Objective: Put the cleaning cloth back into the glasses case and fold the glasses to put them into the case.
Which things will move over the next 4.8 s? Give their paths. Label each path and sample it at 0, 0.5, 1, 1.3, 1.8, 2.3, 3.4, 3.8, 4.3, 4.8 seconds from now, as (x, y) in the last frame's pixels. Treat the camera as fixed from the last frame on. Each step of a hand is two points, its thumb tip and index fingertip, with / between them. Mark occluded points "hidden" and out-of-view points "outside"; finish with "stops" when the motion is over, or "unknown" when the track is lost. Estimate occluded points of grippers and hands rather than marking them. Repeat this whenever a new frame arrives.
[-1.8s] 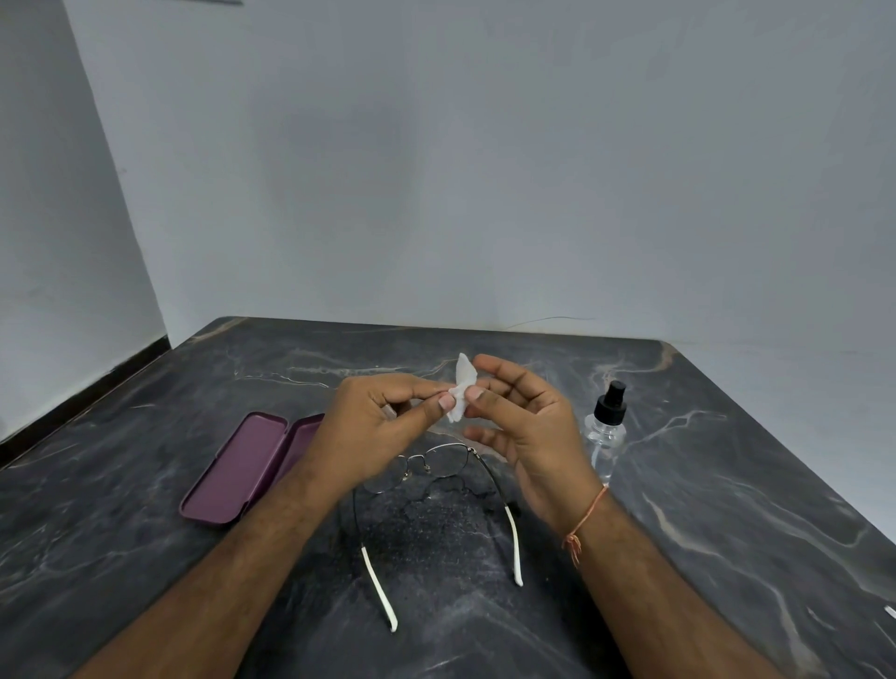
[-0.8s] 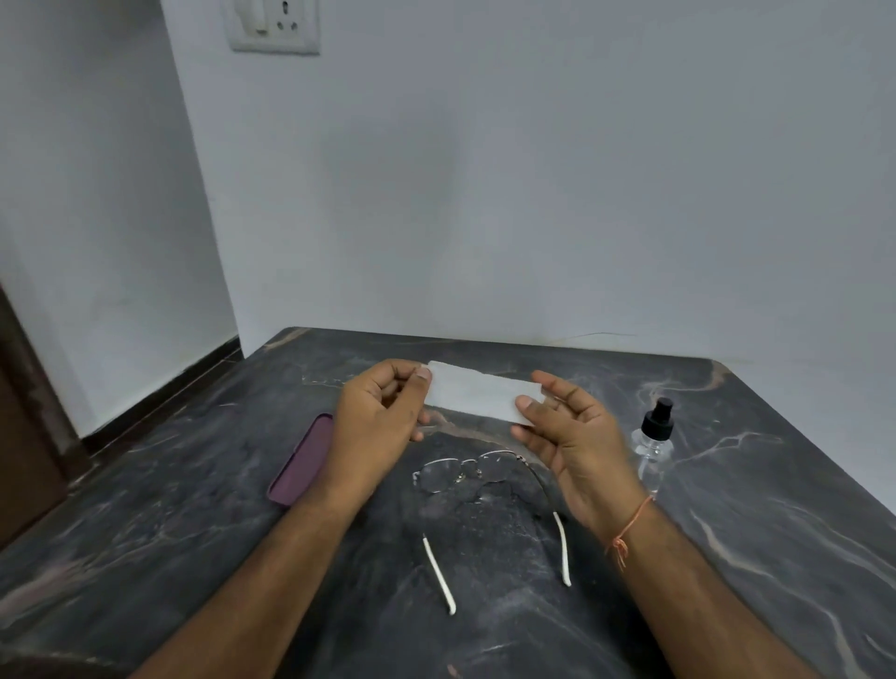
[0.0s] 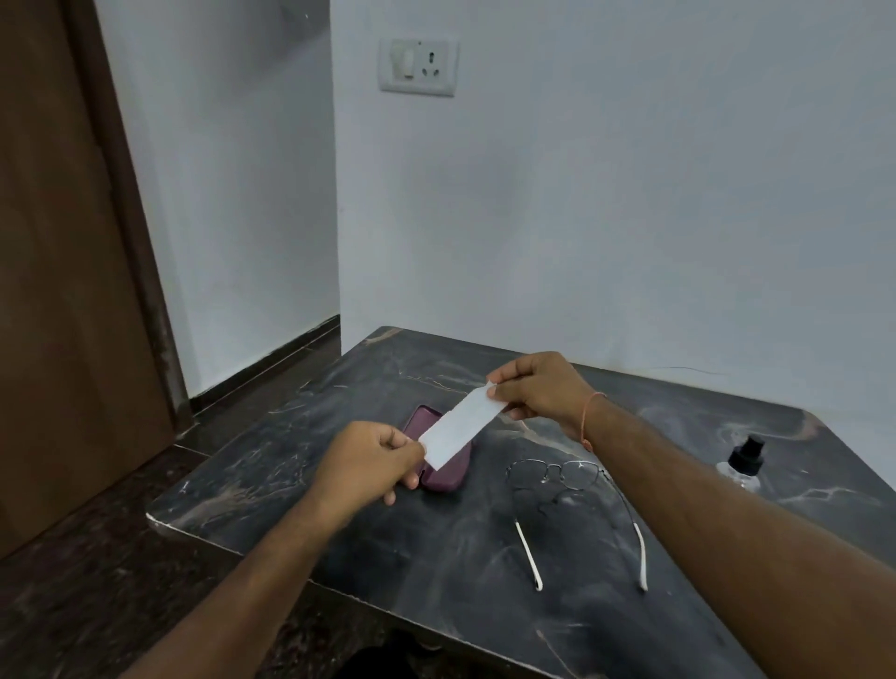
white cleaning cloth: (461, 427) (451, 438) (451, 453) (449, 457) (451, 450) (457, 453) stops
purple glasses case: (441, 451) (441, 451) (438, 446) (441, 446) (448, 441) (460, 437) stops
metal-framed glasses with white temple tips: (556, 473) (556, 473) (556, 473) (556, 473) (556, 473) (556, 473) (542, 484) (535, 508) (539, 513) (539, 524)
left hand: (416, 448)/(418, 465) (428, 471)/(423, 488) (433, 477)/(424, 493) (420, 473)/(418, 488) (399, 434)/(391, 452) (475, 475)/(487, 458) (506, 485)/(517, 469) (503, 496)/(511, 483) (501, 504)/(509, 487) (506, 508)/(512, 492)
right hand: (495, 397)/(494, 389) (471, 403)/(463, 397) (467, 425)/(457, 409) (474, 433)/(460, 418) (501, 431)/(487, 421) (653, 505)/(631, 476) (617, 493)/(599, 473) (607, 497)/(595, 477) (588, 507)/(567, 487) (580, 524)/(566, 516)

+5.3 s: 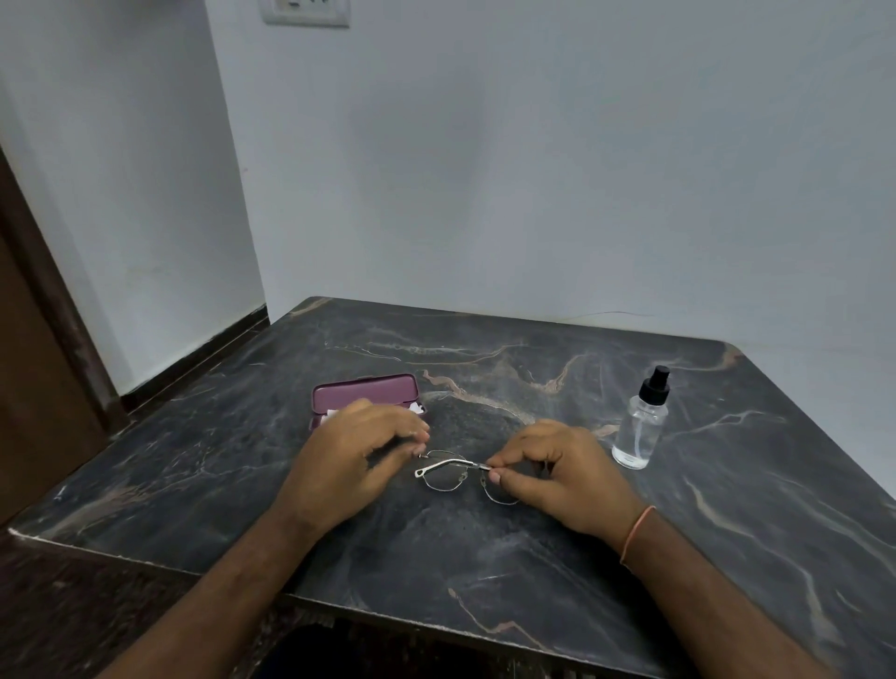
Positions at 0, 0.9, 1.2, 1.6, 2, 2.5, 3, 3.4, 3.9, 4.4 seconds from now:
purple glasses case: (367, 396) (370, 407) (364, 407) (364, 406) (365, 405) (369, 407) (369, 406) (374, 408) (376, 412) (377, 419)
metal-framed glasses with white temple tips: (472, 476) (401, 392) (371, 399) (364, 411) (359, 419) (364, 423) (364, 423) (376, 421) (376, 421) hidden
left hand: (417, 441)/(420, 434) (316, 406)/(316, 374) (299, 403)/(316, 376) (297, 399)/(317, 375) (306, 395)/(318, 376) (323, 400)/(319, 374) (333, 412)/(311, 358) (349, 433)/(326, 365) (353, 437)/(336, 394) (351, 450)/(349, 408)
right hand: (496, 474)/(494, 469) (423, 402)/(423, 399) (392, 402)/(392, 401) (398, 415)/(393, 417) (401, 427)/(392, 426) (409, 416)/(404, 410) (406, 424)/(398, 421) (407, 440)/(413, 356) (417, 422)/(409, 383) (418, 429)/(403, 397)

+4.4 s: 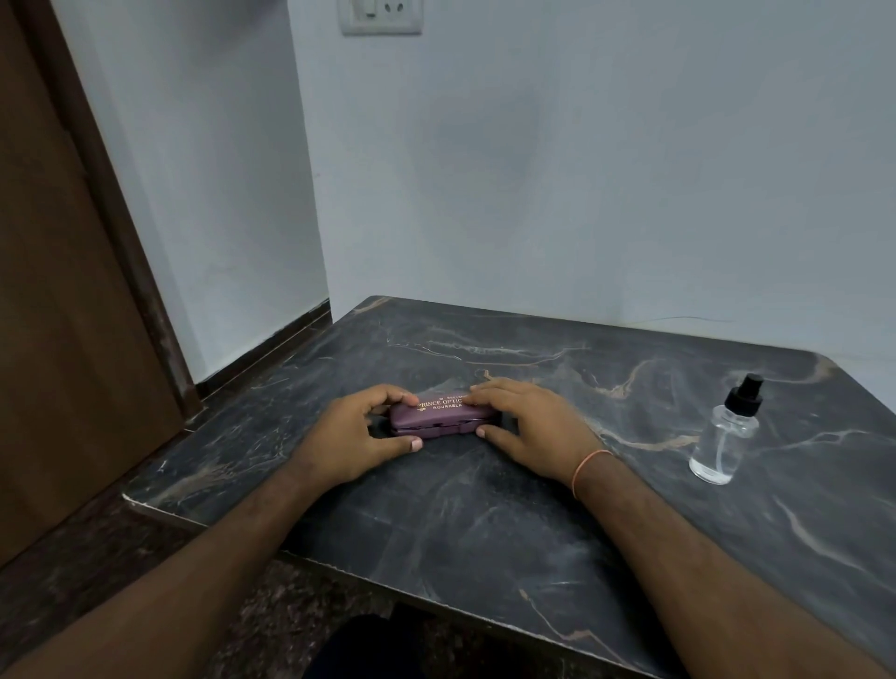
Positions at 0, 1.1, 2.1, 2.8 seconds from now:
purple glasses case: (442, 416) (446, 415) (452, 418) (491, 447)
left hand: (417, 445)/(415, 403) (410, 415)/(419, 392) (415, 418)/(425, 389) (454, 472)/(459, 405)
right hand: (482, 428)/(468, 395) (475, 423)/(472, 390) (480, 433)/(476, 397) (524, 472)/(518, 403)

